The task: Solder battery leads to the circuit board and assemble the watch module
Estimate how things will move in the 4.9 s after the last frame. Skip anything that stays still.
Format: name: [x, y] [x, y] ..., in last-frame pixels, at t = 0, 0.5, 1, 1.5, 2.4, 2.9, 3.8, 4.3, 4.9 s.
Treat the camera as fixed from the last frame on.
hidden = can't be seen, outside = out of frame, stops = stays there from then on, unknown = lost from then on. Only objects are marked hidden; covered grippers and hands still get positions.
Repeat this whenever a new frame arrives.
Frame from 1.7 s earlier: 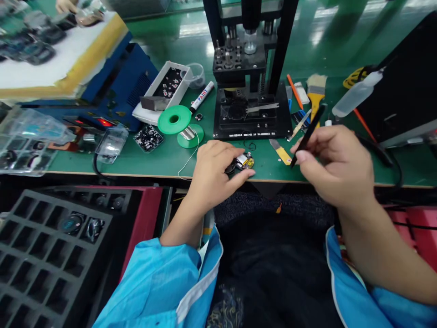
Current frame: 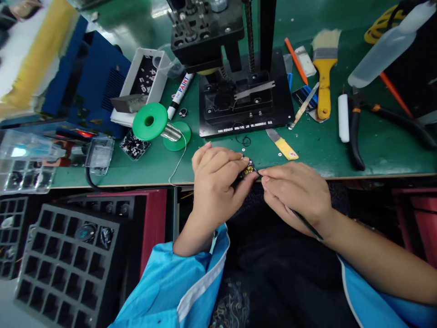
black tweezers: [290, 208] [296, 204] [292, 204] [282, 204] [291, 204] [292, 203] [289, 202] [279, 206] [293, 199]

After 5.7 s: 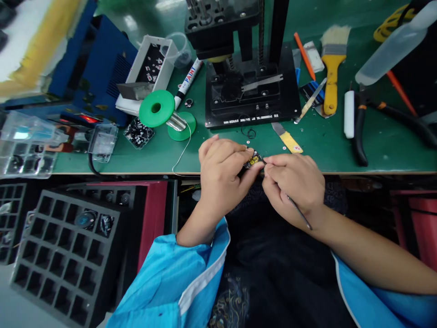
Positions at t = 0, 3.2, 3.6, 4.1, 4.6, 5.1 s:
black tweezers: [286, 194] [295, 189] [290, 190] [295, 190] [302, 185] [303, 182]

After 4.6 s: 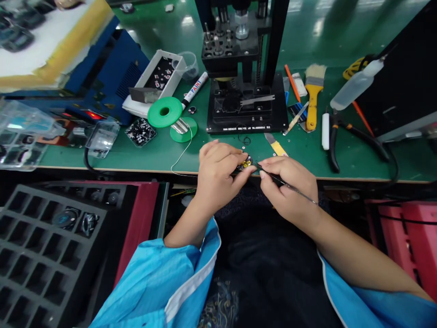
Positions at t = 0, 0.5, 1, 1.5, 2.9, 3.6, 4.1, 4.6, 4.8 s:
black tweezers: [287, 185] [288, 183] [287, 179] [288, 180] [286, 185] [272, 194] [284, 185] stops

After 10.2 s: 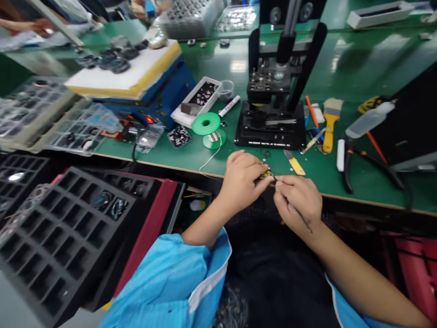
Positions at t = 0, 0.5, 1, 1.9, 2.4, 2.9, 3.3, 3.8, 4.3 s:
black tweezers: [293, 205] [298, 199] [294, 196] [292, 192] [301, 193] [289, 199] [298, 196] [296, 197] [291, 199]

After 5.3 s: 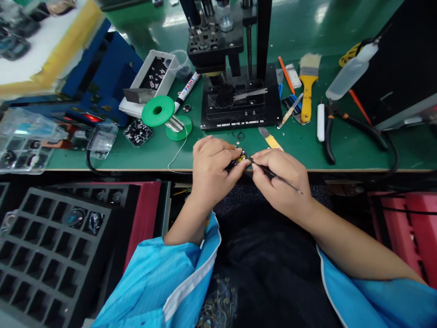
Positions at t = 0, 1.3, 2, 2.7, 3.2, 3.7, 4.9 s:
black tweezers: [275, 175] [283, 168] [280, 171] [274, 174] stops

